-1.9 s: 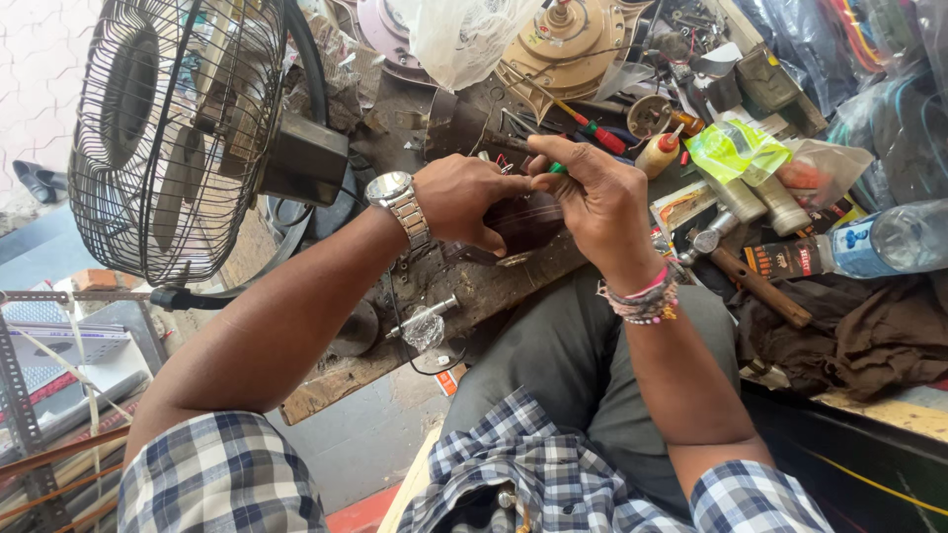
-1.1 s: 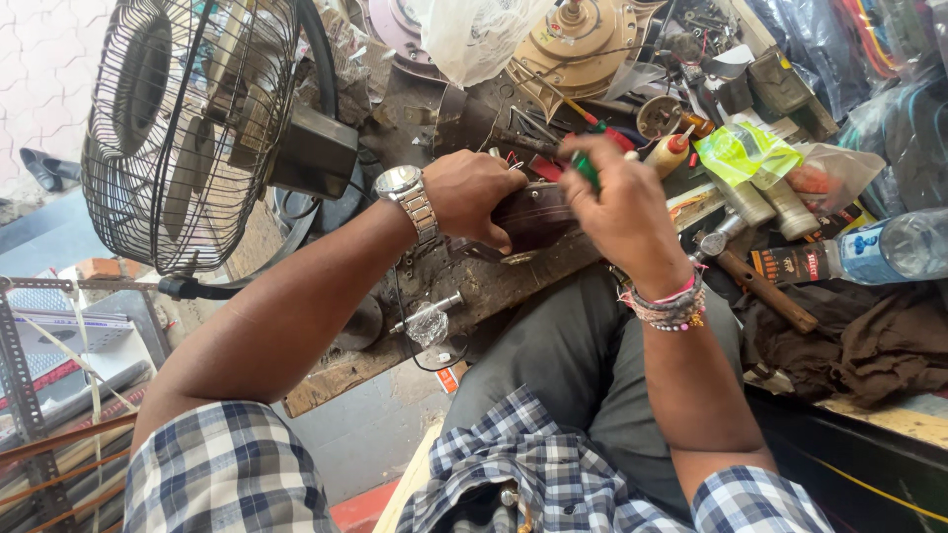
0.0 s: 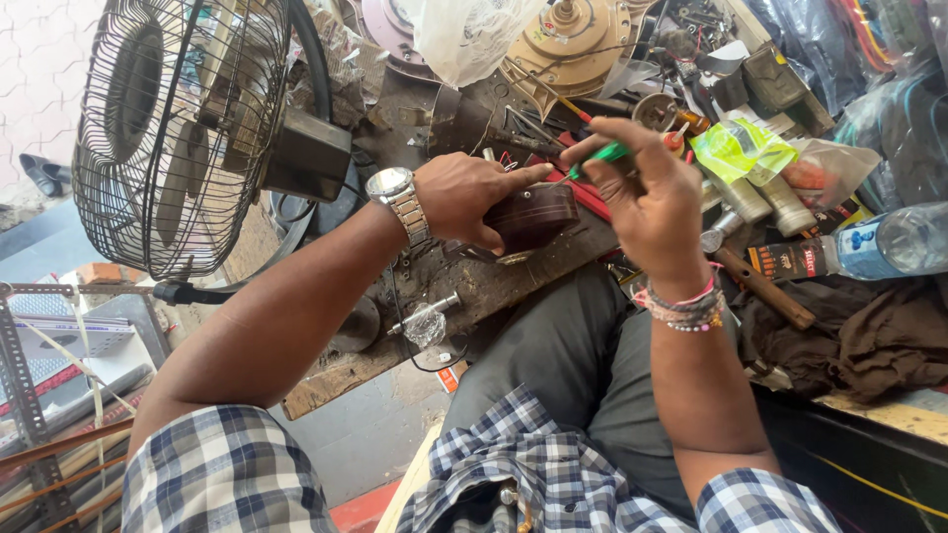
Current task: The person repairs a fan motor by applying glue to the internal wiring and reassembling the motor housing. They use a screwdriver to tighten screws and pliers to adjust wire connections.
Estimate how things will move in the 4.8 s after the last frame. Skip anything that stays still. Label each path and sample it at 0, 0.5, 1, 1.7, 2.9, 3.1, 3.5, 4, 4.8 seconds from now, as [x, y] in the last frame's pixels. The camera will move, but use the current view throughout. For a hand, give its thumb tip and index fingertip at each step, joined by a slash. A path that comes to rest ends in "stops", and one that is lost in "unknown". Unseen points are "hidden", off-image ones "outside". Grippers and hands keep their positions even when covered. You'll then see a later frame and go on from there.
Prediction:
small green screwdriver: [590, 163] [561, 168] [560, 174] [559, 170] hidden hidden hidden hidden hidden
long orange-handled screwdriver: [683, 114] [683, 114] [683, 114] [683, 114] [683, 114] [683, 114] [683, 114] [730, 108] [595, 239]
left hand: [493, 247]/[548, 162] [492, 251]/[543, 175] [494, 250]/[524, 174] [498, 248]/[513, 194] [500, 247]/[507, 195] [498, 246]/[507, 195] [500, 249]/[512, 196] [498, 249]/[508, 195] [492, 253]/[558, 170]
right hand: [589, 159]/[597, 123] [560, 168]/[559, 135] [553, 179]/[539, 151] [557, 174]/[543, 148] [613, 191]/[609, 181] [713, 127]/[721, 116] [704, 112]/[698, 115] [769, 128]/[792, 103] [826, 214]/[766, 186]

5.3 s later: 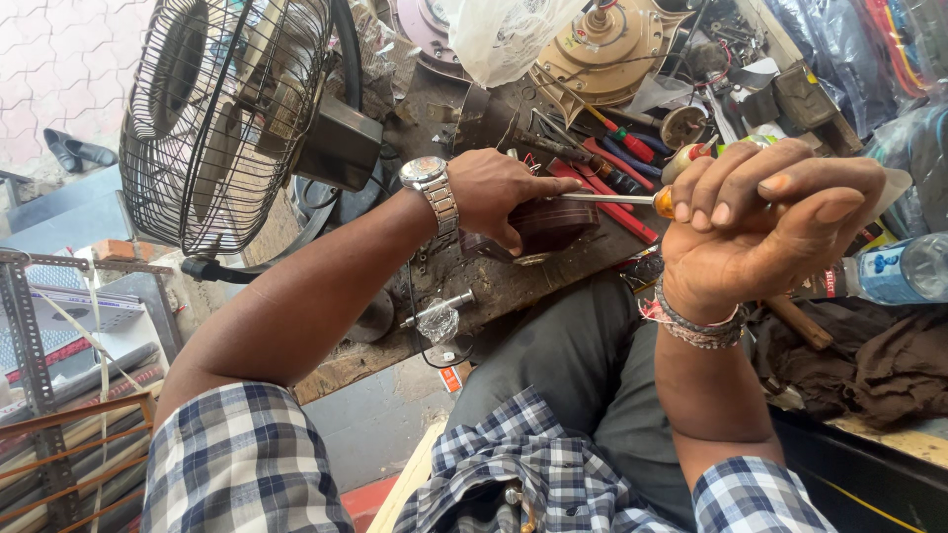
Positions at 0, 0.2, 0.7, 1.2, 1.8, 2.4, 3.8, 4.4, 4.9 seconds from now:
long orange-handled screwdriver: [662, 201] [656, 194] [613, 161] [618, 141] [629, 139] [612, 145] [625, 131] [608, 138] [613, 140]
left hand: [508, 253]/[575, 179] [506, 252]/[572, 179] [517, 251]/[530, 200] [519, 250]/[533, 195] [516, 247]/[537, 195] [515, 245]/[534, 192] stops
right hand: [843, 210]/[790, 185] [828, 193]/[756, 178] [759, 78]/[683, 145] [753, 14]/[698, 70] [761, 21]/[708, 32] [739, 77]/[673, 72] [777, 20]/[720, 32] [702, 39]/[657, 53] [732, 36]/[697, 29]

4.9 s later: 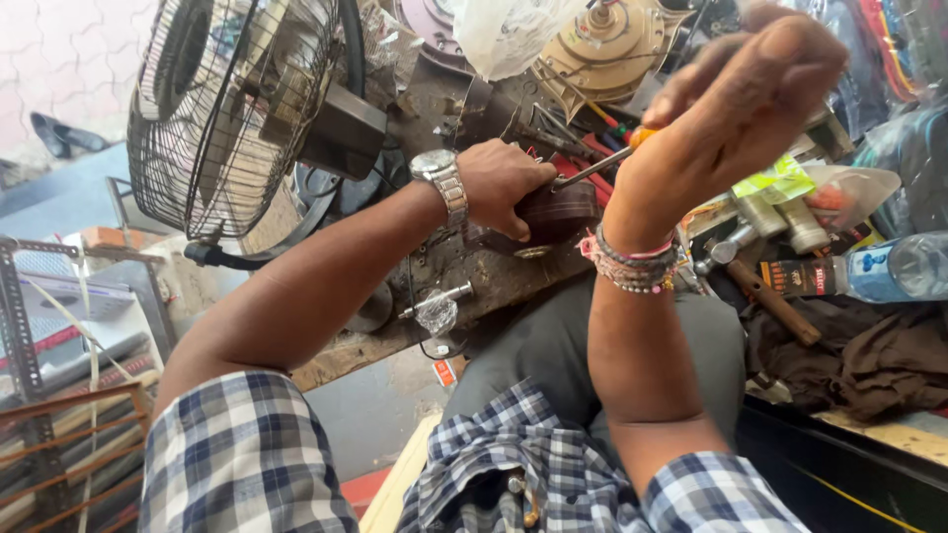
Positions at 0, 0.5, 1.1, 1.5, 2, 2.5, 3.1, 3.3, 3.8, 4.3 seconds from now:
round brown fan motor: [554, 213] [554, 211] [556, 212] [551, 211] [557, 215] [563, 218] [528, 273] [537, 247] [537, 204] [532, 209]
long orange-handled screwdriver: [637, 141] [621, 132] [635, 130] [755, 142] [783, 138] [718, 134] stops
left hand: [520, 237]/[537, 187] [522, 236]/[541, 183] [524, 234]/[542, 185] [520, 237]/[540, 182] [521, 236]/[540, 184] [528, 252]/[550, 190] [543, 206]/[535, 163] [535, 208]/[527, 168] [543, 213]/[510, 170] [519, 220]/[537, 143]
right hand: [756, 41]/[719, 33] [743, 6]/[708, 5] [739, 14]/[723, 17] [815, 123]/[880, 86] [785, 152]/[816, 153] [647, 215]/[647, 205] [559, 306]/[550, 287] [579, 275]/[568, 260] [574, 267]/[588, 232] [572, 268]/[587, 234]

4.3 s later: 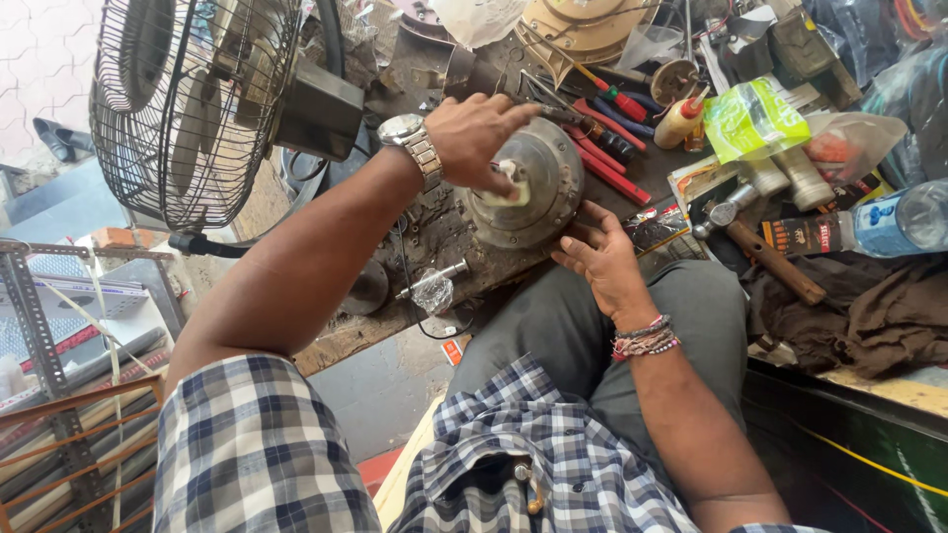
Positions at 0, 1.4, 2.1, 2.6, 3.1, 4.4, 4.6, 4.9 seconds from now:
squeeze bottle with red cap: [678, 124] [686, 120] [619, 180] [587, 198] [566, 194] [619, 174] [645, 151] [670, 139]
left hand: [508, 195]/[522, 114] [503, 170]/[483, 161] [502, 169]/[479, 161] [509, 172]/[476, 164] [509, 172]/[477, 164] [500, 174]/[481, 161] [487, 174]/[477, 159] [483, 165]/[492, 155]
right hand: [566, 241]/[580, 205] [663, 136]/[702, 118] [620, 204]/[628, 157] [589, 219]/[592, 176] [569, 213]/[573, 174] [614, 194]/[631, 154] [633, 172]/[658, 138] [657, 159]/[686, 125]

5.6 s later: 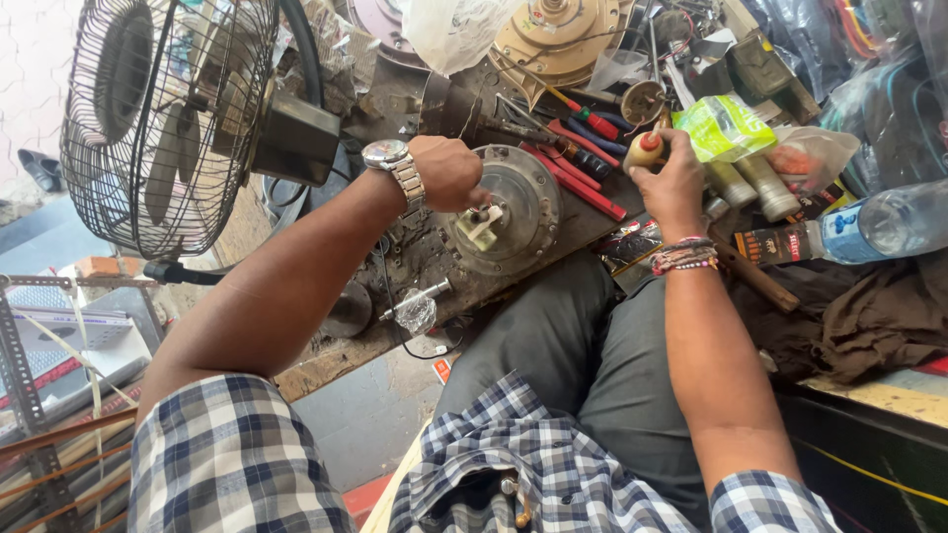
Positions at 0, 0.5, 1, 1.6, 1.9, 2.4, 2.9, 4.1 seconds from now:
fan downrod with brown canopies: [450, 107] [450, 107] [450, 107] [450, 107] [450, 107] [450, 107] [436, 108] [441, 29]
left hand: [487, 204]/[451, 192] [467, 218]/[456, 201] [482, 208]/[451, 208] [451, 180]/[435, 181] [446, 180]/[427, 176] [429, 158]/[409, 146] [396, 77]/[382, 82] [470, 65]/[461, 50]
right hand: [630, 167]/[657, 135] [663, 161]/[716, 114] [657, 153]/[690, 116] [655, 154]/[667, 127] [641, 157]/[649, 135] [534, 141]/[534, 131] [533, 125]/[539, 105] [507, 144]/[504, 126]

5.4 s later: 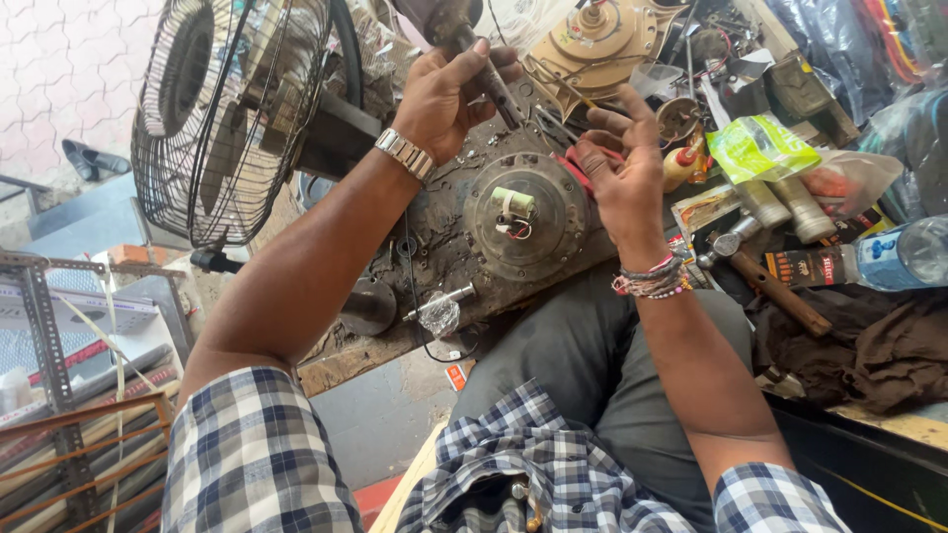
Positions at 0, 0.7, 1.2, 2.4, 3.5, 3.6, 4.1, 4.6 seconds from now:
fan downrod with brown canopies: [456, 30] [478, 33] [525, 43] [503, 46] [492, 39] [494, 40] [519, 70] [478, 125]
left hand: [480, 45]/[490, 49] [508, 68]/[495, 52] [550, 102]/[535, 79] [529, 89]/[511, 73] [514, 79]/[504, 67] [514, 79]/[504, 68] [539, 89]/[529, 54] [513, 175]/[496, 148]
right hand: [579, 145]/[603, 104] [538, 158]/[541, 142] [548, 143]/[553, 135] [548, 163]/[562, 127] [613, 119]/[611, 124] [606, 121]/[602, 117] [551, 185]/[541, 164] [557, 245]/[551, 226]

